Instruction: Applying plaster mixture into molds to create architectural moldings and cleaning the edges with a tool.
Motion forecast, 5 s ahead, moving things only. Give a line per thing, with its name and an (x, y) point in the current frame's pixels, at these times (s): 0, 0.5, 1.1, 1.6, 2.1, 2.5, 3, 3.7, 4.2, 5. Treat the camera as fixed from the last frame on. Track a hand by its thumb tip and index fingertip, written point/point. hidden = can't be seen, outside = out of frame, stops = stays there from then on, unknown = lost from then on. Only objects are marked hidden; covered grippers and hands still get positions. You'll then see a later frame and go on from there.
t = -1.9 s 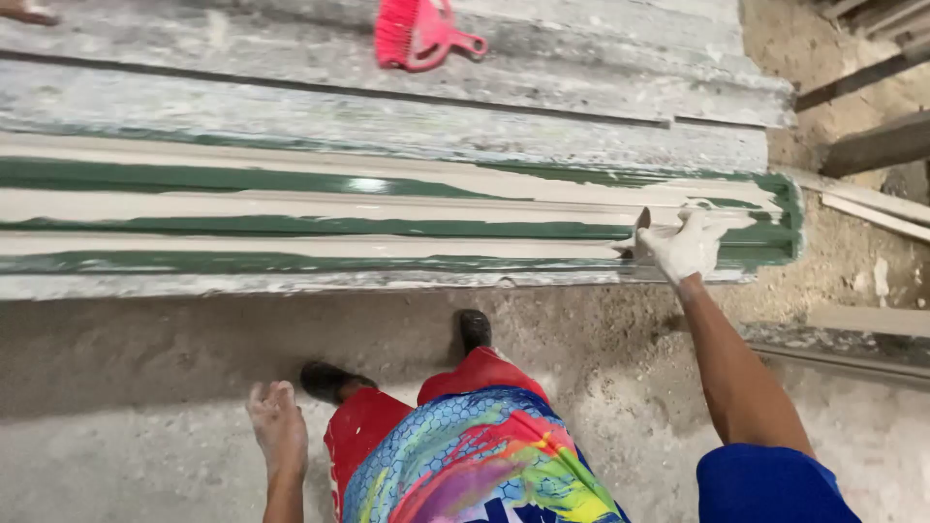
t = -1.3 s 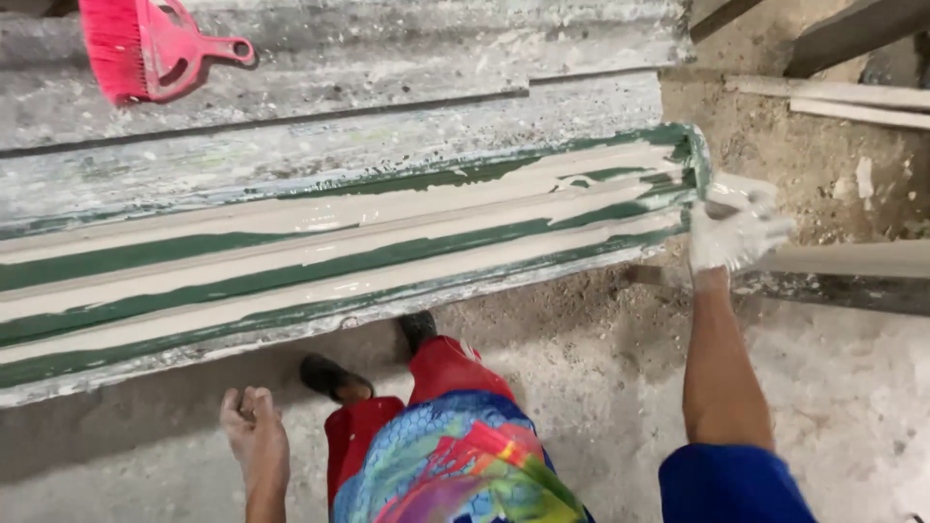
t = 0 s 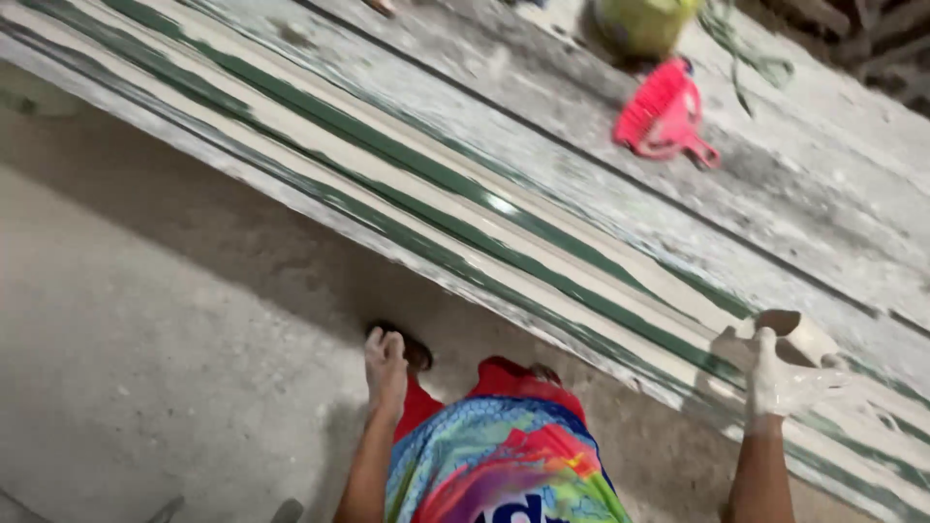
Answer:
small plaster-coated scoop cup: (790, 337) (283, 72) outside outside outside hidden hidden hidden hidden hidden
left hand: (395, 340)/(377, 332) (175, 341)/(184, 345) (26, 328)/(49, 342) (32, 270)/(57, 290) outside/(2, 236) (14, 235)/(42, 253) (217, 324)/(234, 329) (551, 364)/(536, 354) (569, 357)/(548, 347) (501, 325)/(503, 308)
right hand: (771, 341)/(850, 375) (272, 65)/(306, 58) outside outside outside (122, 18)/outside (387, 159)/(376, 122) (723, 341)/(701, 308) (870, 418)/(877, 394) outside

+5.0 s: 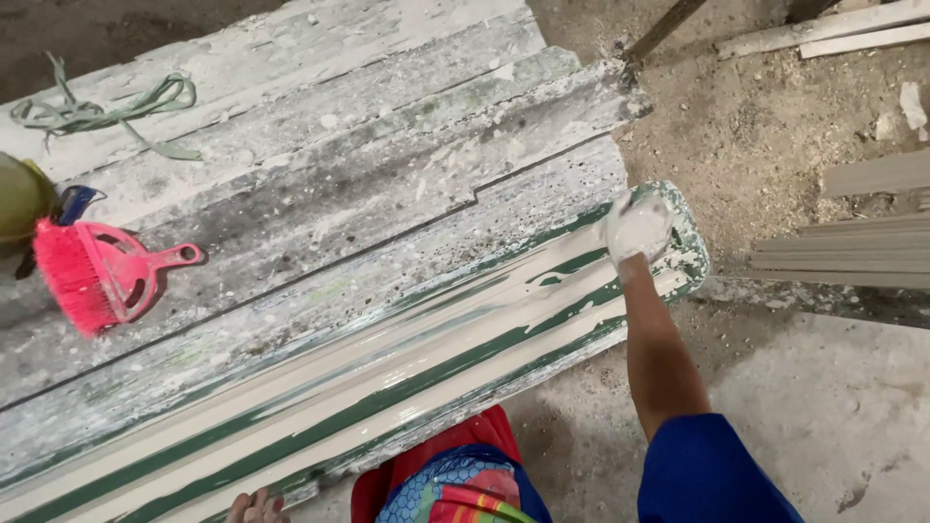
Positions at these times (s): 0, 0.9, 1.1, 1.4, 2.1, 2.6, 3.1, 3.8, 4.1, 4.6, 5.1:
left hand: (252, 502)/(247, 480) outside outside outside outside outside outside outside outside (340, 521)/(332, 513) (310, 508)/(298, 504)
right hand: (625, 192)/(647, 194) (250, 325)/(308, 328) (79, 426)/(133, 401) outside outside outside outside (280, 475)/(231, 455) (415, 408)/(377, 384) (556, 327)/(558, 299) (620, 224)/(663, 225)

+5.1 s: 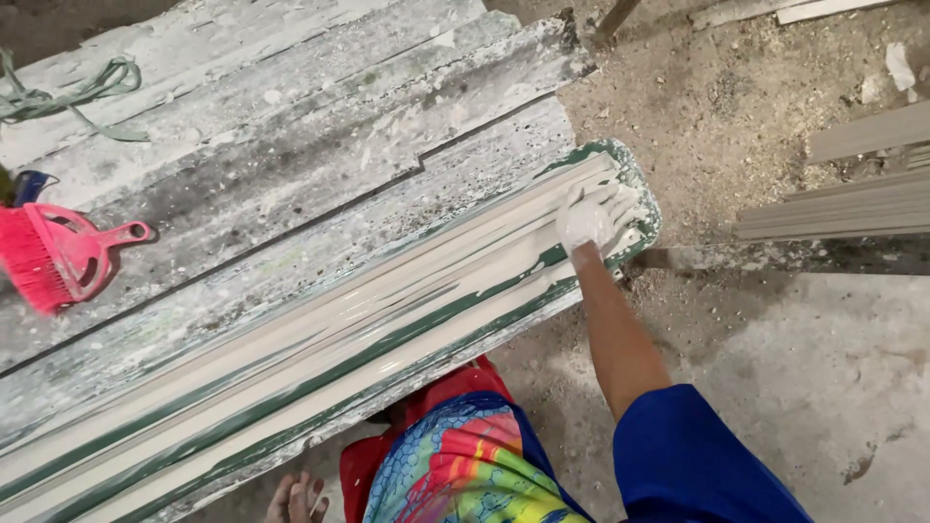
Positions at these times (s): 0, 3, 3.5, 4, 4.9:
right hand: (576, 184)/(621, 184) (250, 385)/(304, 389) (82, 473)/(146, 475) outside outside

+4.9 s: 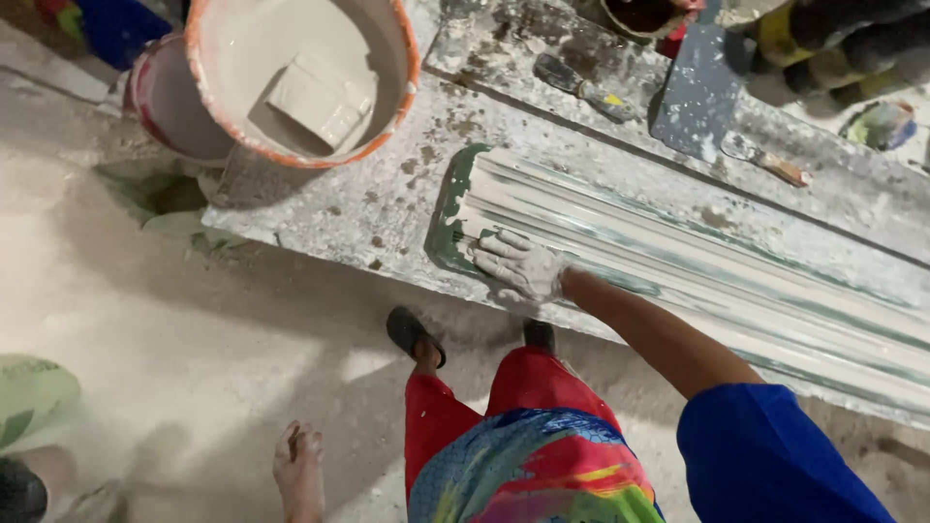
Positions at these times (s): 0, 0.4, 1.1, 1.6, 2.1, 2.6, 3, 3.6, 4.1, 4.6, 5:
small plaster-coated scoop cup: (317, 102) (317, 102) (317, 102) (317, 102) (317, 102) (295, 68) (324, 75) (370, 71) (517, 153) (558, 171) (675, 218)
left hand: (307, 429)/(303, 445) (412, 485)/(403, 489) (504, 485)/(491, 479) (518, 430)/(500, 426) (431, 399)/(419, 392) (296, 406)/(294, 403) (307, 318)/(308, 307) (375, 229)/(374, 213) (462, 267)/(457, 256) (516, 303)/(504, 293) (633, 332)/(613, 323)
right hand: (499, 290)/(477, 251) (474, 289)/(453, 253) (682, 359)/(657, 315) (739, 318)/(742, 322) (536, 164)/(540, 171) (320, 131)/(273, 47) (310, 95)/(309, 64) (389, 61)/(373, 54) (531, 155)/(520, 147) (578, 168)/(572, 153) (697, 218)/(694, 197)

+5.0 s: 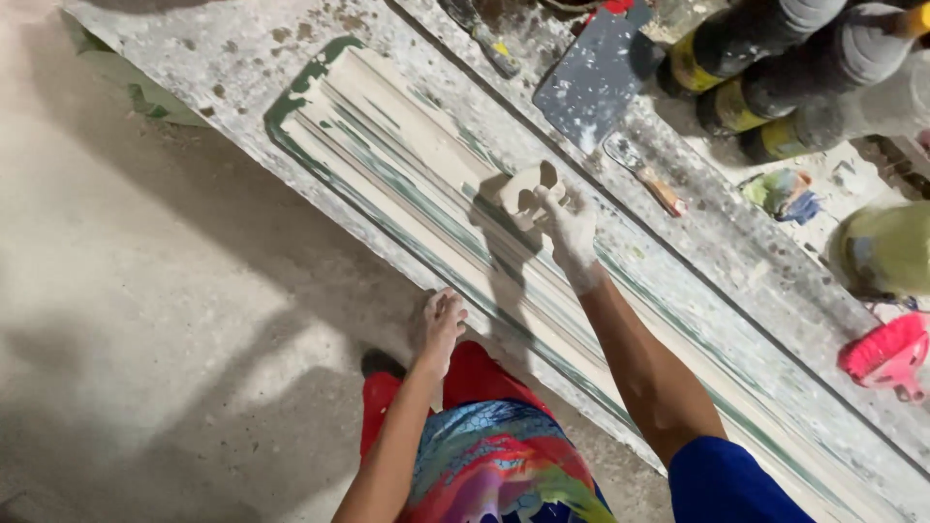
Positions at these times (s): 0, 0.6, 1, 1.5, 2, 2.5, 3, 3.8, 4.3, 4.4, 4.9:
small plaster-coated scoop cup: (530, 192) (689, 329) (796, 425) outside outside outside outside (768, 389) (588, 239) (560, 215) (464, 114)
left hand: (456, 298)/(451, 292) (576, 406)/(562, 386) (654, 470)/(629, 447) (728, 516)/(694, 493) outside outside outside outside/(511, 507) (379, 489)/(378, 474) (355, 475)/(348, 464) (278, 366)/(277, 358)
right hand: (542, 191)/(558, 180) (699, 326)/(710, 309) (806, 420)/(804, 404) outside outside outside outside (761, 388)/(773, 352) (576, 259)/(592, 224) (550, 238)/(566, 202) (464, 151)/(488, 116)

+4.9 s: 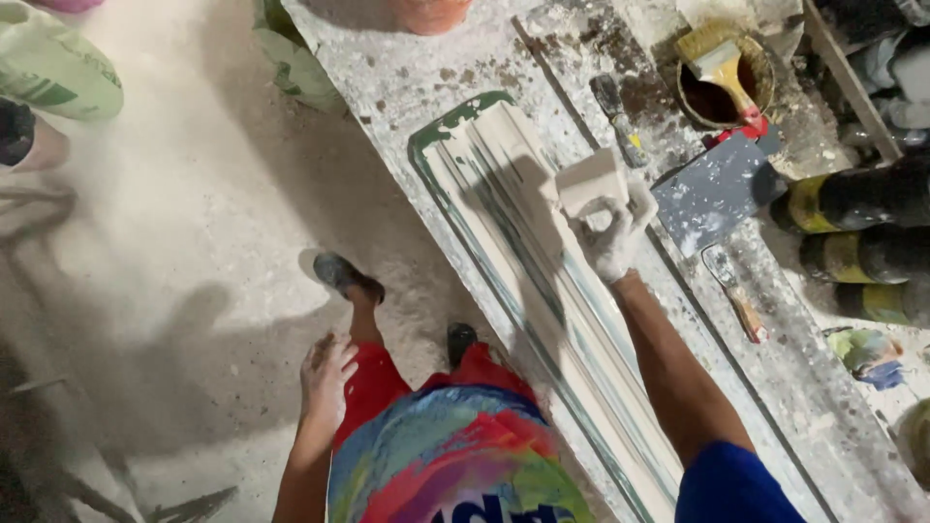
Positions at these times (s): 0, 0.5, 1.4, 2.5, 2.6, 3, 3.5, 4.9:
small plaster-coated scoop cup: (591, 185) outside outside (522, 190) (544, 221) (626, 361) outside outside
left hand: (336, 350)/(334, 340) (325, 93)/(340, 99) outside (338, 201)/(345, 202) (349, 220)/(353, 220) (450, 363)/(447, 357) (519, 453)/(514, 436) outside
right hand: (574, 213)/(611, 192) outside outside (536, 198)/(543, 196) (554, 226)/(570, 225) (640, 370)/(659, 369) outside outside

